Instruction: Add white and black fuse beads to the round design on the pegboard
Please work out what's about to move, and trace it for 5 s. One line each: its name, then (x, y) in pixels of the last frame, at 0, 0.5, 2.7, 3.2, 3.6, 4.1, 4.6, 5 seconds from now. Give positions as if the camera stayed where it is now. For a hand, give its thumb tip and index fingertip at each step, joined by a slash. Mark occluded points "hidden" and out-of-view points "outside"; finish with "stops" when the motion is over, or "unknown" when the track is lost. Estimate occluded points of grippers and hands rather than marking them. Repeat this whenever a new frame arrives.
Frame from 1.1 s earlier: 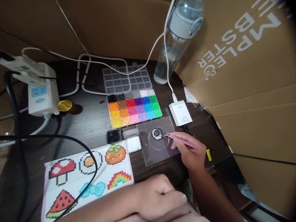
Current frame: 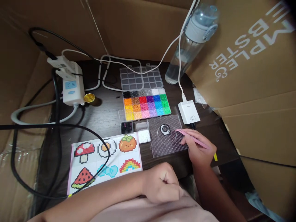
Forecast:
pink tweezers: (191, 138) (195, 136) (205, 140) (198, 163) (196, 160) (189, 163) (186, 165) (185, 164)
left hand: (182, 200)/(161, 187) (185, 197)/(160, 182) (190, 196)/(169, 197) (190, 171)/(185, 165) (187, 168)/(182, 177) (186, 171)/(176, 180) (176, 174)/(170, 173) (175, 175)/(169, 170)
right hand: (186, 134)/(183, 134) (190, 132)/(187, 135) (190, 146)/(186, 135) (196, 185)/(181, 154) (200, 200)/(192, 158) (196, 189)/(173, 158) (188, 177)/(170, 156) (186, 175)/(169, 155)

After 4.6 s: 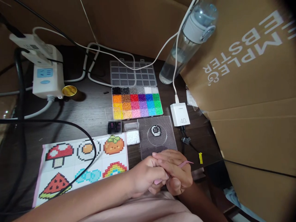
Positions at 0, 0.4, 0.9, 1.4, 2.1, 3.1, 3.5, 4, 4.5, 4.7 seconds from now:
pink tweezers: (174, 171) (173, 170) (174, 167) (174, 161) (207, 136) (187, 124) (194, 127) (200, 141) (201, 158) (199, 162)
left hand: (163, 180)/(158, 179) (162, 181)/(156, 176) (170, 177)/(157, 178) (172, 170)/(160, 176) (179, 180)/(155, 194) (180, 192)/(152, 191) (179, 195)/(151, 189) (183, 192)/(151, 186) (181, 194)/(150, 186) (173, 203)/(149, 191)
right hand: (175, 184)/(158, 162) (173, 182)/(157, 161) (173, 180)/(159, 157) (173, 170)/(164, 156) (214, 136)/(203, 118) (188, 121)/(184, 117) (195, 121)/(186, 115) (204, 138)/(196, 143) (222, 163)/(184, 156) (223, 174)/(182, 154)

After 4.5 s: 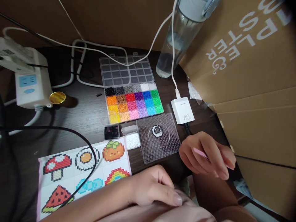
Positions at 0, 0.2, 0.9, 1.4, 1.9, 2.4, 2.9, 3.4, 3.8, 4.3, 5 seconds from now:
pink tweezers: (209, 158) (207, 164) (207, 172) (201, 157) (202, 154) (200, 150) (207, 155) (197, 147) (203, 150) (209, 149) (216, 152)
left hand: (190, 208)/(154, 196) (182, 216)/(153, 202) (165, 211)/(152, 194) (163, 211)/(152, 194) (167, 213)/(153, 194) (167, 213)/(153, 194) (167, 213)/(153, 194) (169, 214)/(153, 195) (168, 214)/(153, 196) (169, 212)/(153, 195) (168, 211)/(153, 196)
right hand: (235, 163)/(190, 157) (237, 177)/(187, 154) (178, 157)/(163, 156) (255, 187)/(218, 172) (243, 173)/(216, 167) (224, 179)/(211, 163) (225, 170)/(215, 165) (206, 159)/(185, 117) (210, 160)/(200, 159) (218, 161)/(217, 176) (238, 181)/(217, 173)

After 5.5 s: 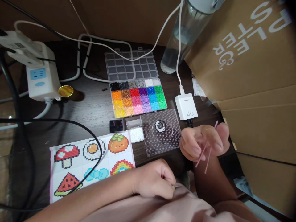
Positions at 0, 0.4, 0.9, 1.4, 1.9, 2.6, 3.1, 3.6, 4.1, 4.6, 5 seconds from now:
pink tweezers: (208, 147) (215, 151) (185, 171) (191, 169) (185, 167) (186, 168) (187, 160) (173, 146) stops
left hand: (172, 199)/(156, 184) (182, 203)/(159, 188) (185, 187)/(185, 205) (177, 186)/(182, 202) (180, 190)/(177, 192) (182, 188)/(161, 184) (175, 165)/(176, 180) (182, 170)/(188, 198) stops
right hand: (229, 126)/(220, 153) (232, 125)/(229, 158) (192, 175)/(180, 186) (197, 170)/(185, 183) (186, 171)/(187, 169) (189, 175)/(197, 164) (193, 163)/(209, 171) (173, 148)/(183, 160) (172, 147)/(181, 159) (173, 147)/(182, 159) (174, 146)/(183, 159)

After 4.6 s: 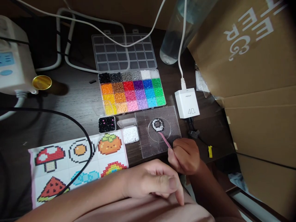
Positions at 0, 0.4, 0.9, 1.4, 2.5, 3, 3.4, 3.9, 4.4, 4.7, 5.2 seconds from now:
pink tweezers: (170, 147) (170, 147) (171, 147) (172, 148) (175, 150) (177, 153) (177, 152) (175, 150) (193, 179) (192, 170) (209, 153)
left hand: (179, 182)/(184, 211) (181, 183)/(183, 211) (181, 182)/(183, 210) (181, 183)/(182, 210) (182, 189)/(180, 216) (180, 195)/(180, 219) (182, 194)/(175, 217) (180, 182)/(178, 209) (174, 161)/(175, 163) (174, 160)/(173, 163) (173, 161)/(173, 151)
right hand: (170, 148)/(179, 163) (171, 148)/(181, 162) (171, 148)/(181, 163) (172, 147)/(181, 162) (174, 149)/(182, 165) (173, 150)/(183, 167) (173, 149)/(182, 164) (173, 147)/(182, 163) (193, 177)/(203, 191) (186, 172)/(184, 177) (202, 152)/(192, 149)

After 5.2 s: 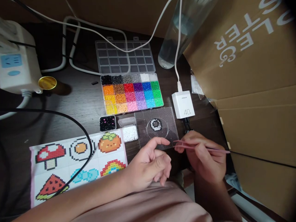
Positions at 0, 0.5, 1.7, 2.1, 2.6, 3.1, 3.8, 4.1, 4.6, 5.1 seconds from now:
pink tweezers: (202, 147) (180, 143) (178, 138) stops
left hand: (170, 155)/(170, 148) (184, 174)/(172, 182) (182, 174)/(169, 182) stops
right hand: (195, 147)/(187, 144) (171, 139)/(169, 135) (168, 135)/(168, 131) stops

